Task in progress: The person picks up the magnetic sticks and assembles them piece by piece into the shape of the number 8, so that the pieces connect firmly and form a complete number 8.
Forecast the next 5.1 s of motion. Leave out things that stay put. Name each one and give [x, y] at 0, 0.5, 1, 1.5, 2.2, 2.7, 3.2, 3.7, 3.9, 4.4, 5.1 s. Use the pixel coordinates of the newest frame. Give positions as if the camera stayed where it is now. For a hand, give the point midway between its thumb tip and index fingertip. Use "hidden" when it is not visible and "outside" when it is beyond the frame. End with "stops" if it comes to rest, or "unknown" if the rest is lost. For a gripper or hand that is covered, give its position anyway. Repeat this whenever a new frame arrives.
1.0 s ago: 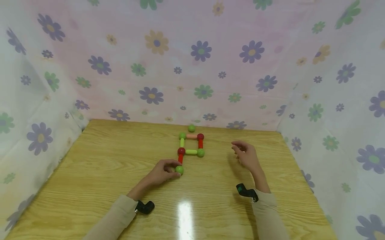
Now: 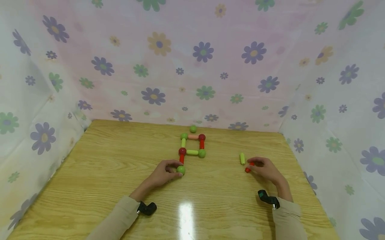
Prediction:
red magnetic stick: [250, 167] [250, 169] [246, 169] [238, 173] [206, 176] [196, 170] [193, 169] stops
right hand: [251, 164] [255, 169] [254, 169] [245, 174] [212, 176] [202, 171] [199, 171] [198, 170] [198, 170] [198, 169] [202, 164]

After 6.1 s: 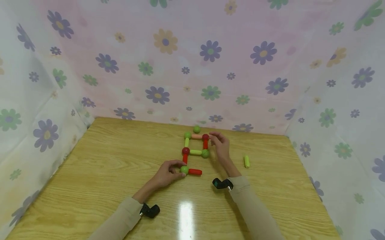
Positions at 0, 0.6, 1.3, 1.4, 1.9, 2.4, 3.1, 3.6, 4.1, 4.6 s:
green magnetic ball: [197, 129] [197, 129] [198, 129] [199, 127] [203, 131] [211, 152] [211, 166] [208, 171] stops
right hand: [213, 134] [202, 121] [201, 127] [202, 124] [207, 130] [215, 152] [216, 165] [213, 170] stops

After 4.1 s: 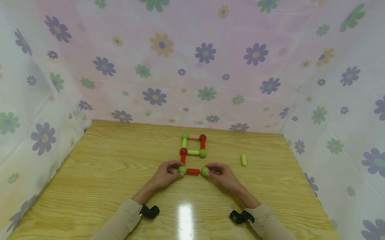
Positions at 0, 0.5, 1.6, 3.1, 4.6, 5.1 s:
yellow-green magnetic stick: [244, 160] [244, 160] [244, 160] [242, 160] [210, 159] [208, 159]
right hand: [210, 171] [209, 172] [219, 162] [246, 161] [215, 158] [213, 159]

